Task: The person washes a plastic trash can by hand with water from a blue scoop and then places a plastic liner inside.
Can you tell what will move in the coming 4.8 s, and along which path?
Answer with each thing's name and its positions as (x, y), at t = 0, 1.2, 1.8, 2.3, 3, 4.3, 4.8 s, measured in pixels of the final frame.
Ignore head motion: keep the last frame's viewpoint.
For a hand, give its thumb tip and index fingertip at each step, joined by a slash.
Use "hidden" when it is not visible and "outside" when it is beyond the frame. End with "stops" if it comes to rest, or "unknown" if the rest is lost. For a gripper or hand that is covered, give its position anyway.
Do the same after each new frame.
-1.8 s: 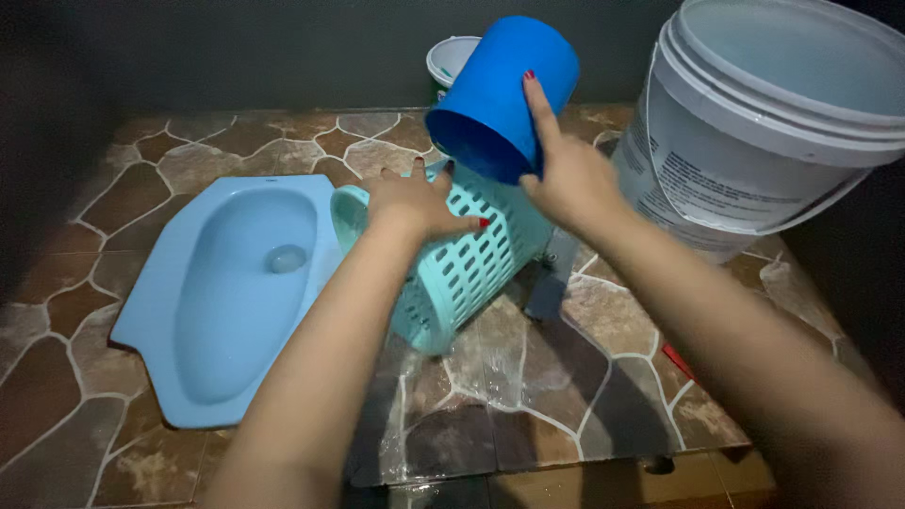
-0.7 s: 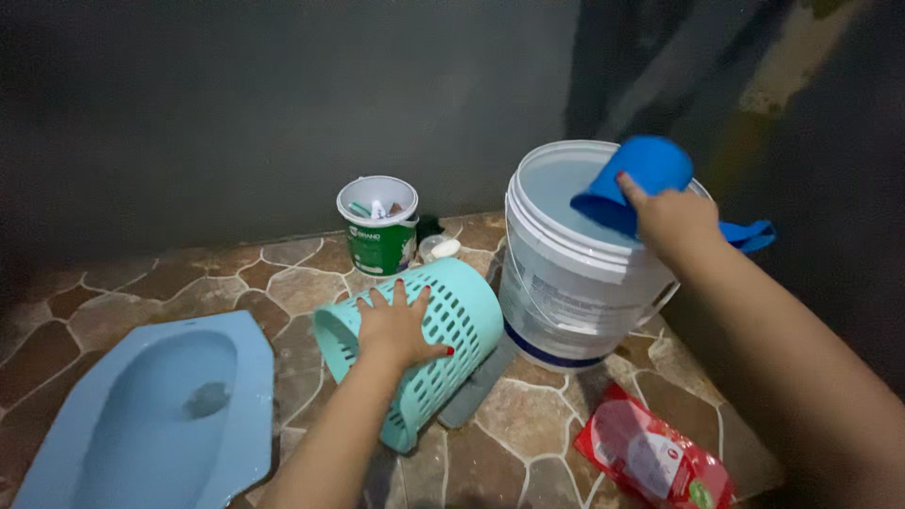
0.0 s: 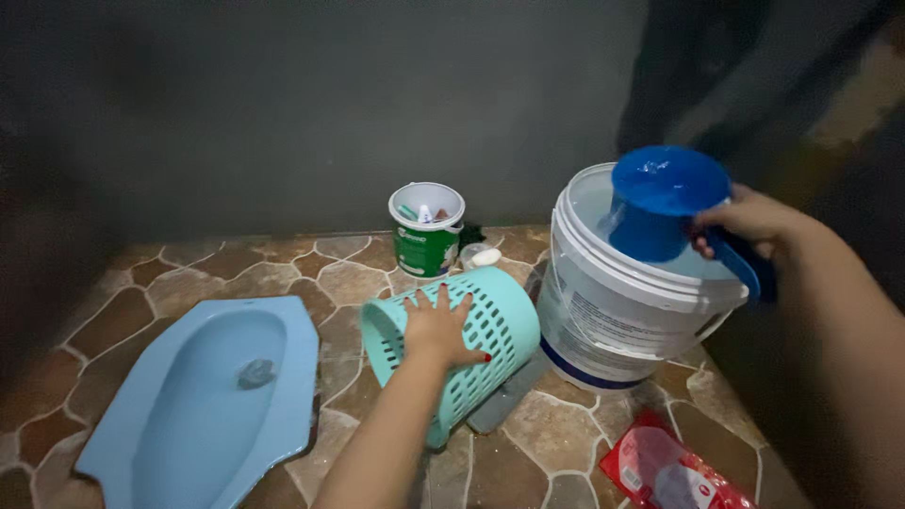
mint green perforated trash can: (455, 346) (430, 355) (415, 370) (416, 372) (434, 380) (447, 343) (433, 332)
blue plastic water scoop: (665, 201) (503, 253) (440, 262) (383, 256) (420, 242) (444, 242) (500, 254)
left hand: (485, 365)/(466, 293) (440, 362)/(431, 312) (367, 326)/(335, 304) (344, 305)/(338, 331) (346, 338)/(334, 321) (370, 351)/(358, 355) (361, 355)/(352, 363)
right hand: (696, 228)/(720, 191) (525, 281)/(537, 213) (465, 295)/(475, 227) (411, 286)/(416, 213) (429, 273)/(442, 203) (465, 286)/(457, 217) (529, 307)/(495, 251)

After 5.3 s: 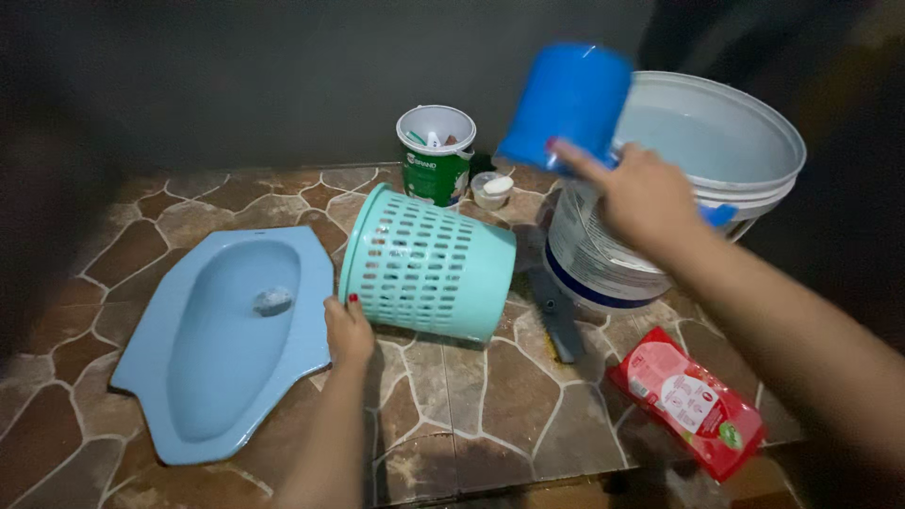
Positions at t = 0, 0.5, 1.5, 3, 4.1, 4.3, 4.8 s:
mint green perforated trash can: (428, 266) (427, 290) (425, 301) (427, 299) (416, 291) (423, 288) (431, 295)
blue plastic water scoop: (568, 109) (730, 76) (646, 135) (483, 200) (539, 212) (505, 211) (445, 176)
left hand: (355, 300)/(342, 303) (342, 322)/(316, 296) (495, 274)/(471, 249) (495, 293)/(476, 266) (475, 310)/(462, 269) (475, 331)/(462, 291) (473, 371)/(460, 332)
right hand: (609, 196)/(555, 144) (737, 137)/(746, 53) (671, 141)/(684, 146) (519, 237)/(510, 165) (561, 260)/(564, 174) (541, 263)/(542, 176) (464, 224)/(452, 143)

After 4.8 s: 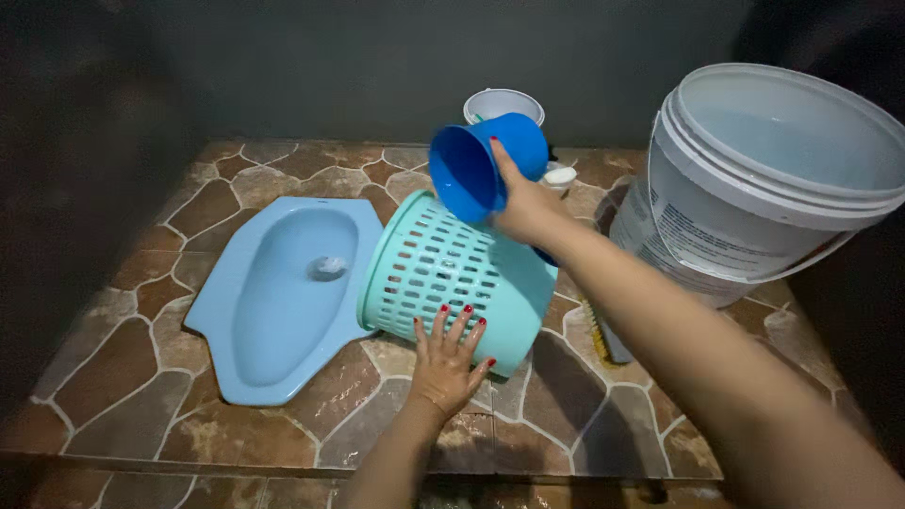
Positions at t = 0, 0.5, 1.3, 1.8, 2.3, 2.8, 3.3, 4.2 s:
mint green perforated trash can: (458, 281) (447, 272) (464, 281) (474, 257) (491, 263) (485, 260) stops
blue plastic water scoop: (485, 165) (434, 134) (780, 52) (821, 127) (751, 163) (789, 48) (598, 151) (550, 142)
left hand: (490, 362)/(481, 321) (473, 363)/(465, 327) (410, 275)/(375, 269) (469, 319)/(456, 295) (436, 255)/(416, 230) (408, 243)/(401, 207) (409, 237)/(402, 203) (408, 232)/(414, 199)
right hand: (498, 215)/(496, 132) (477, 204)/(431, 127) (816, 154)/(845, 16) (824, 205)/(821, 118) (789, 179)/(789, 143) (826, 69)/(829, 85) (626, 164)/(632, 138) (579, 190)/(595, 95)

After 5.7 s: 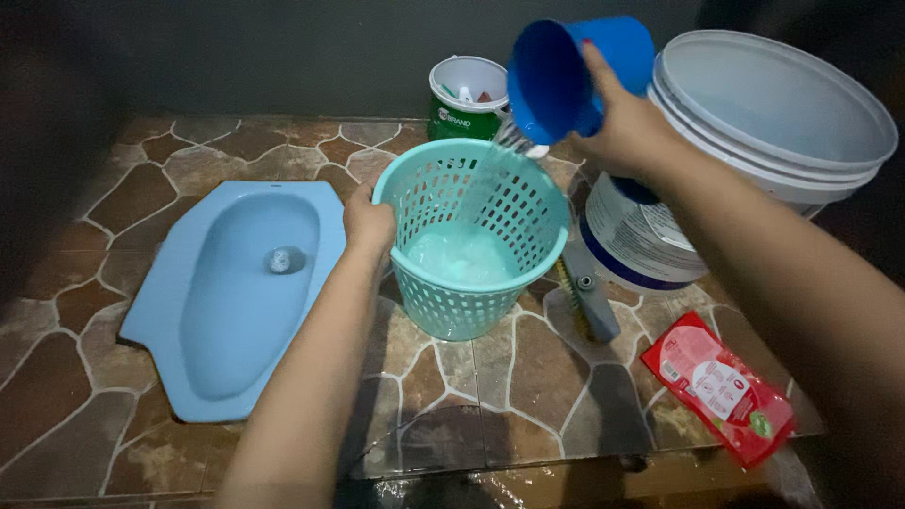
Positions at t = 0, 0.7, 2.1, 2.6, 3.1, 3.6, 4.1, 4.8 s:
mint green perforated trash can: (468, 236) (464, 237) (498, 265) (494, 258) (441, 259) (523, 245) (492, 246) (475, 243)
blue plastic water scoop: (577, 79) (675, 39) (793, 103) stops
left hand: (383, 211)/(386, 176) (387, 213)/(393, 181) (456, 291)/(483, 247) (474, 308)/(495, 267) (390, 320)/(382, 313) (483, 294)/(501, 250) (533, 253)/(559, 231) (435, 248)/(472, 204)
right hand: (570, 152)/(592, 42) (695, 130)/(716, 6) (475, 332)/(481, 309) (480, 345)/(486, 323) (467, 357)/(485, 321) (458, 339)/(471, 304) (463, 317)/(459, 292) (412, 299)/(408, 295)

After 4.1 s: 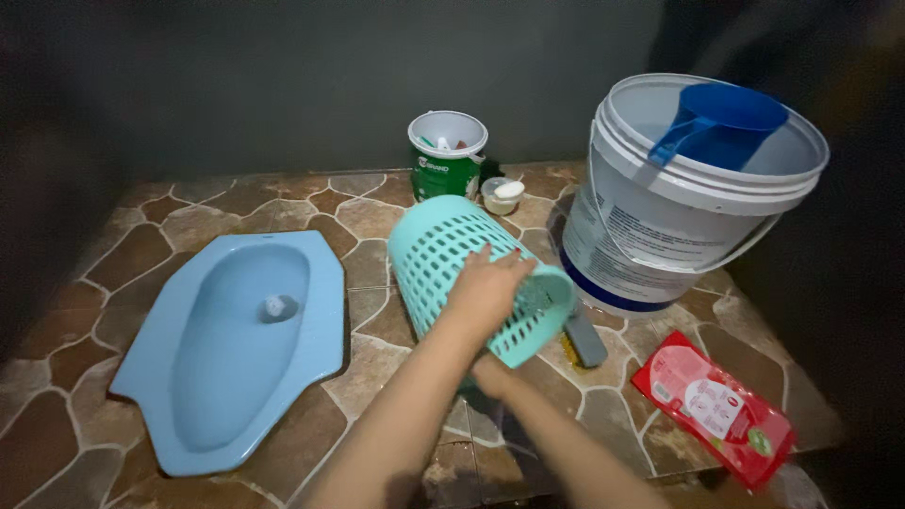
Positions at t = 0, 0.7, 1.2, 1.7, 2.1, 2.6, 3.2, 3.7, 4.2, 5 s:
mint green perforated trash can: (474, 280) (458, 278) (436, 232) (473, 230) (511, 153) outside hidden hidden hidden hidden
blue plastic water scoop: (724, 126) (724, 126) (724, 126) (747, 24) outside outside hidden hidden hidden hidden
left hand: (510, 282)/(533, 260) (416, 284)/(448, 240) (353, 226)/(356, 181) (393, 212)/(393, 184) (440, 154)/(425, 120) outside unknown
right hand: (453, 353)/(448, 328) (401, 338)/(398, 335) (568, 190)/(558, 182) (699, 72)/(719, 63) (696, 63)/(734, 44) (740, 12)/(766, 12) unknown

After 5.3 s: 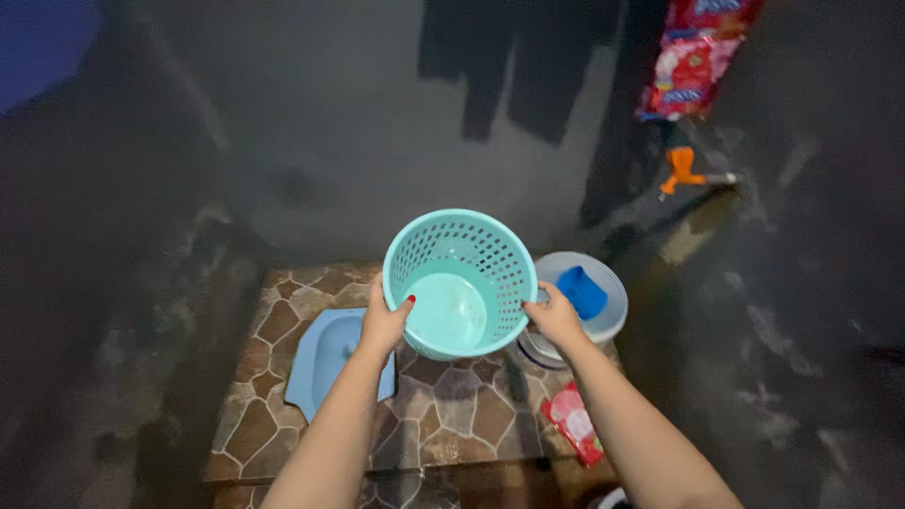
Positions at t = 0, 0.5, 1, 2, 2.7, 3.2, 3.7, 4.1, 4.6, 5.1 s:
mint green perforated trash can: (460, 283) (462, 299) (358, 357) outside outside outside outside outside outside outside
left hand: (412, 302)/(388, 272) (414, 326)/(393, 289) (327, 415)/(282, 395) outside outside outside outside outside outside outside
right hand: (524, 304)/(530, 286) (523, 317)/(528, 299) (421, 337)/(416, 318) outside outside (276, 508)/(275, 484) (294, 495)/(292, 476) (302, 501)/(298, 487) (317, 494)/(315, 477) outside/(310, 482)

